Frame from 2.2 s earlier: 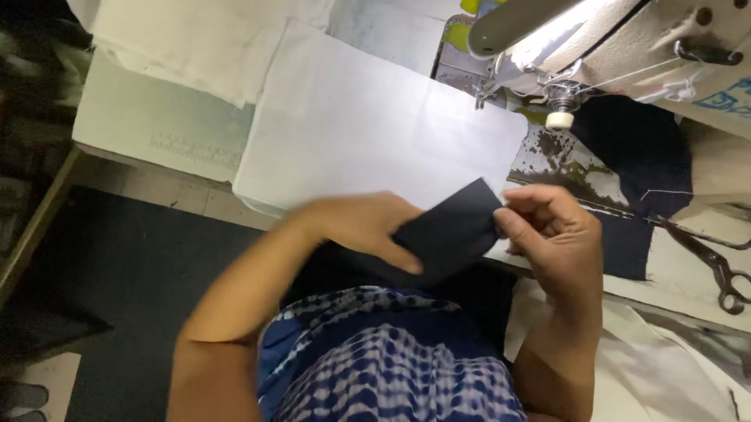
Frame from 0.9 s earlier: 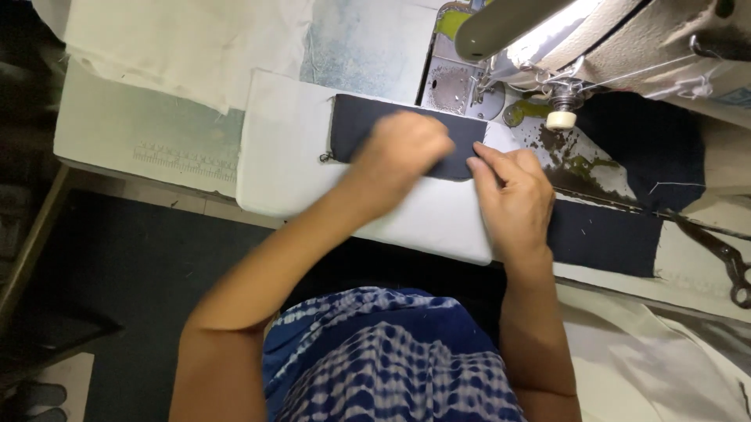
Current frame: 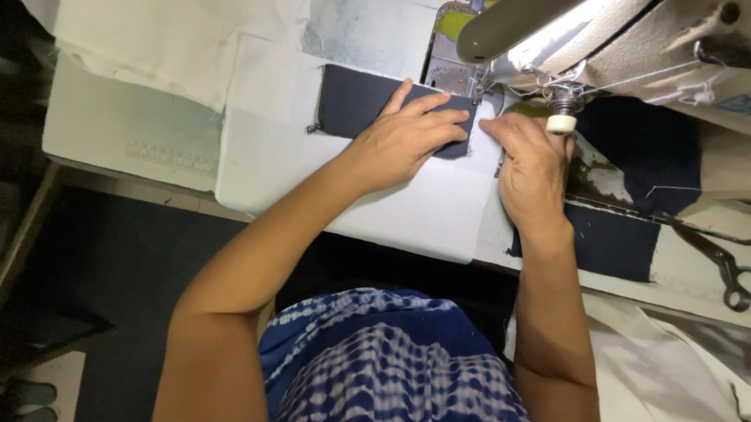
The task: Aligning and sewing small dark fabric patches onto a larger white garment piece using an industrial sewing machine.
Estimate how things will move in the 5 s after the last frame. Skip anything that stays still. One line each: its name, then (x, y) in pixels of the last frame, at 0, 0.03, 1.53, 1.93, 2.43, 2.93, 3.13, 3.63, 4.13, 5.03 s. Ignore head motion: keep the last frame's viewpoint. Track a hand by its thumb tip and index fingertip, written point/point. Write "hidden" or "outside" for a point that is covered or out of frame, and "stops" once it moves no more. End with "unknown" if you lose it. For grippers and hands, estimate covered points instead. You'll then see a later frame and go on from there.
dark rectangular fabric patch: (393, 110) (394, 109) (440, 168) (434, 163) (448, 91) (459, 22) (470, 14) (469, 6) (403, 91) (414, 38)
white fabric panel: (358, 152) (358, 152) (525, 201) (525, 199) (519, 162) (514, 112) (516, 108) (510, 97) (439, 11) outside
left hand: (444, 140)/(462, 138) (444, 138)/(462, 136) (461, 157)/(458, 143) (459, 183)/(471, 142) (430, 159)/(455, 164) (422, 84)/(470, 93) (451, 52)/(475, 44) (484, 45)/(507, 13) (443, 102)/(401, 74) (414, 27)/(460, 7)
right hand: (517, 132)/(478, 126) (516, 131)/(478, 123) (571, 245)/(601, 200) (598, 237)/(591, 214) (605, 191)/(591, 167) (627, 97)/(640, 79) (594, 111)/(651, 80) (587, 117)/(644, 94) (631, 126)/(675, 106) (611, 129)/(623, 103)

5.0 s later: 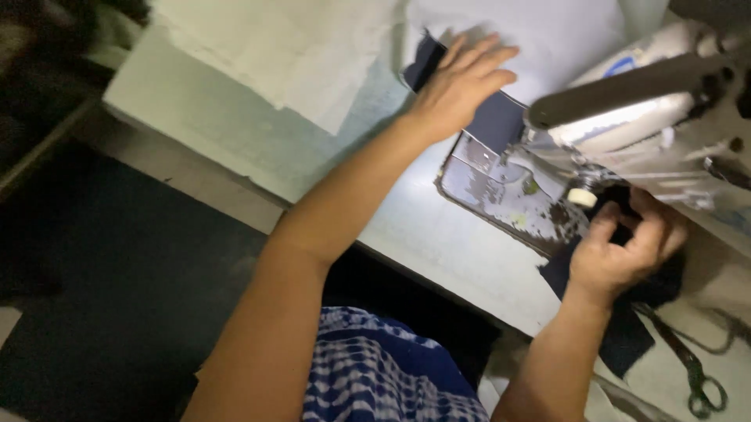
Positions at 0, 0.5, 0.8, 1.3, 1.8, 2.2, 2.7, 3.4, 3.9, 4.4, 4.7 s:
white fabric panel: (528, 35) (550, 28) stops
white fabric panel: (270, 47) (284, 17) (290, 12) (296, 9) outside outside (367, 194) (408, 216) (440, 213) (454, 223) (447, 218)
dark rectangular fabric patch: (610, 322) (610, 322) (610, 322) (610, 322) (610, 322) (610, 322) (610, 322) (610, 322) (610, 322) (637, 328) (585, 250)
left hand: (467, 87)/(510, 82) (335, 63)/(332, 70) (331, 80)/(317, 84) (336, 72)/(322, 78) outside (292, 103)/(320, 91) (208, 181)/(264, 188) (330, 185)/(320, 106) (429, 232)/(442, 189) (427, 226)/(445, 214) (416, 195)/(430, 176)
right hand: (621, 212)/(635, 193) (620, 209)/(620, 188) (616, 207)/(619, 188) (607, 207)/(614, 191) (596, 207)/(594, 201) (597, 204)/(603, 187) (447, 211)/(461, 182) (443, 271)/(452, 246) (559, 321)/(555, 314) (689, 374)/(715, 389) (570, 270)/(586, 260)

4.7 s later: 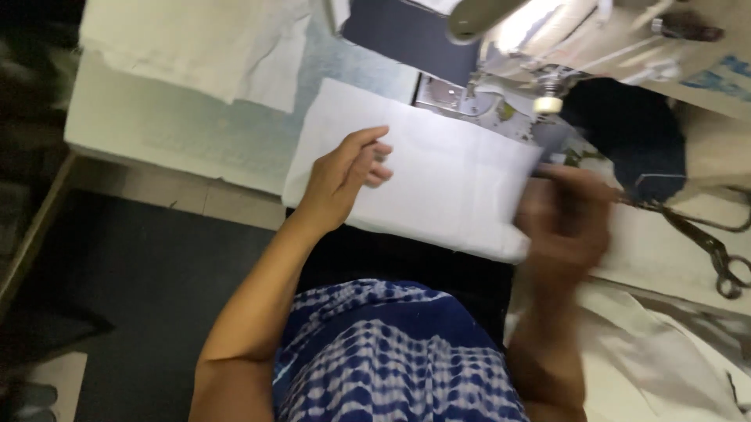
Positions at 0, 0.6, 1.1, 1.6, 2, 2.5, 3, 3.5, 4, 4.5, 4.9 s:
white fabric panel: (417, 170) (417, 170) (417, 170) (420, 181) (416, 180) (422, 180) (422, 180) (404, 178) (399, 181) (394, 183) (400, 180)
dark rectangular fabric patch: (552, 164) (432, 180) (427, 174) (411, 144) (415, 144) (415, 145) (426, 145) (382, 135) (375, 136) (369, 134) (379, 129)
left hand: (369, 154)/(385, 131) (372, 155)/(370, 105) (368, 147)/(364, 97) (347, 125)/(321, 97) (268, 94)/(254, 56) (284, 117)/(287, 101) (320, 135)/(334, 120) (361, 168)/(422, 145) (347, 157)/(378, 151) (398, 134)/(416, 130) (423, 151)/(432, 155)
right hand: (544, 188)/(554, 173) (482, 191)/(502, 153) (485, 189)/(494, 180) (473, 148)/(479, 130) (475, 149)/(486, 127) (478, 149)/(495, 124) (491, 151)/(513, 120) (495, 166)/(488, 151) (454, 164)/(456, 146) (462, 157)/(460, 142) (476, 145)/(469, 130)

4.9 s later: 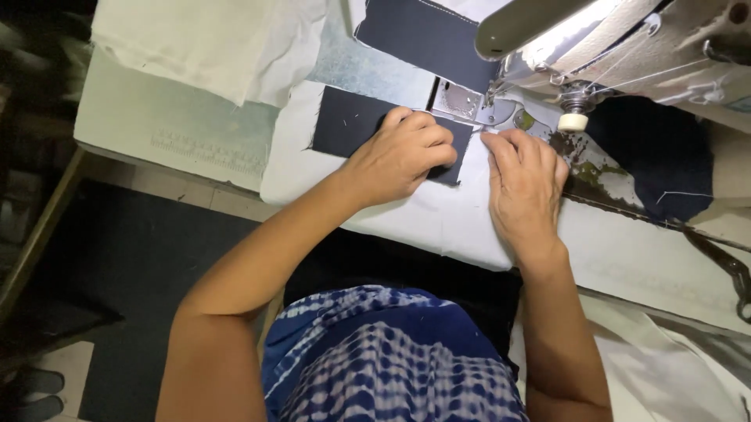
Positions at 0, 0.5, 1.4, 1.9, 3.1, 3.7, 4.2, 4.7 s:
dark rectangular fabric patch: (427, 39) (427, 39) (418, 5) (356, 126) (399, 31) stops
white fabric panel: hidden hidden hidden (356, 47) (330, 37) stops
white fabric panel: (411, 188) (409, 170) (431, 154) (515, 192) (529, 164) (514, 109) (516, 108) (424, 42)
dark rectangular fabric patch: (391, 135) (407, 111) (413, 62) (440, 161) (454, 116) (478, 26) (475, 30) (416, 115)
left hand: (436, 159)/(445, 164) (456, 127)/(469, 133) (477, 51)/(499, 64) (451, 109)/(435, 61) (429, 164)/(461, 173) (441, 76)/(481, 87) (497, 43)/outside (438, 132)/(461, 136)
right hand: (491, 156)/(485, 139) (514, 134)/(502, 115) (446, 251)/(448, 220) (649, 199)/(655, 177) (550, 223)/(560, 188) (587, 129)/(590, 105) (591, 131)/(604, 105) (605, 143)/(618, 118)

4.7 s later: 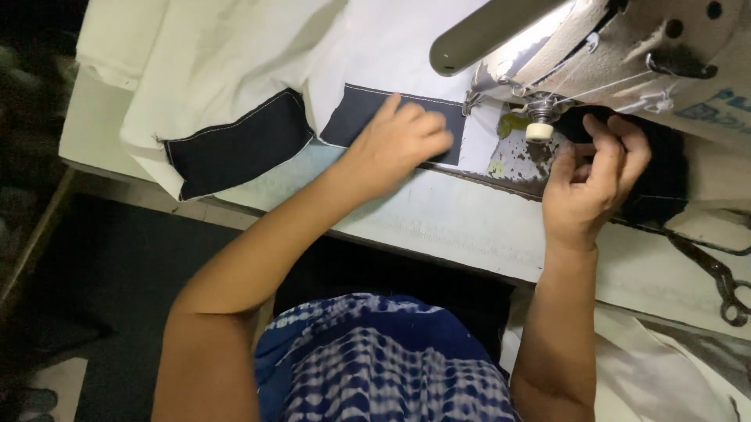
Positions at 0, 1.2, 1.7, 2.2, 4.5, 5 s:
dark rectangular fabric patch: (238, 145) (238, 145) (243, 194) (222, 233) hidden hidden
white fabric panel: (223, 76) (223, 76) (231, 101) (202, 135) hidden hidden
white fabric panel: (399, 53) (381, 38) (395, 43) (351, 72) hidden hidden
dark rectangular fabric patch: (393, 124) (393, 86) (406, 125) (377, 172) hidden hidden
metal scissors: (716, 272) (664, 326) (458, 221) (472, 198) (602, 232) (602, 232)
white fabric panel: hidden hidden hidden hidden (220, 55) (326, 174)
left hand: (415, 141)/(437, 144) (455, 111)/(452, 69) (409, 110)/(392, 93) (381, 148)/(348, 109) (258, 120)/(276, 119) (384, 216)/(379, 200)
right hand: (577, 149)/(586, 124) (648, 358)/(638, 349) (484, 236)/(460, 271) (466, 223)/(468, 242) unknown

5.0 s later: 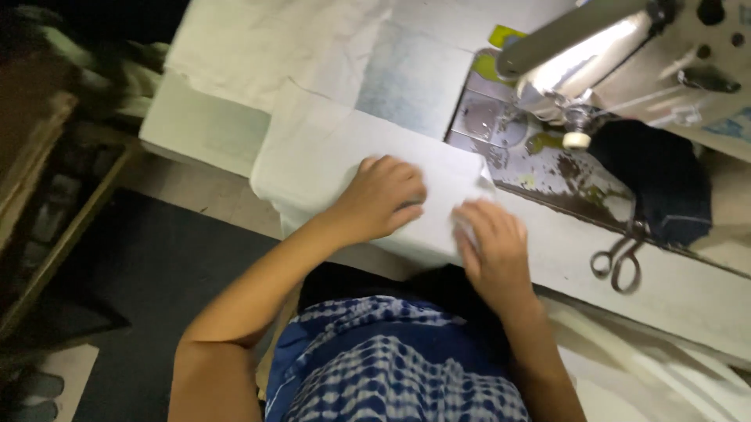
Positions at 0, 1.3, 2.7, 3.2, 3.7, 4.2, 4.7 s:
metal scissors: (624, 244) (624, 244) (692, 299) (700, 298) stops
white fabric panel: (370, 176) (388, 159) stops
dark rectangular fabric patch: (657, 178) (654, 189) (662, 208) (658, 209) (661, 213) (658, 220) (558, 237)
left hand: (421, 217)/(418, 201) (464, 163)/(472, 140) (451, 168)/(463, 145) (463, 164)/(475, 143) (463, 166)/(475, 146) (461, 165)/(473, 144) (530, 268)/(556, 219)
right hand: (457, 231)/(458, 208) (674, 204)/(709, 204) (727, 320)/(723, 300) (681, 240)/(719, 245) (720, 235)/(734, 233) (747, 242)/outside (567, 243)/(563, 237)

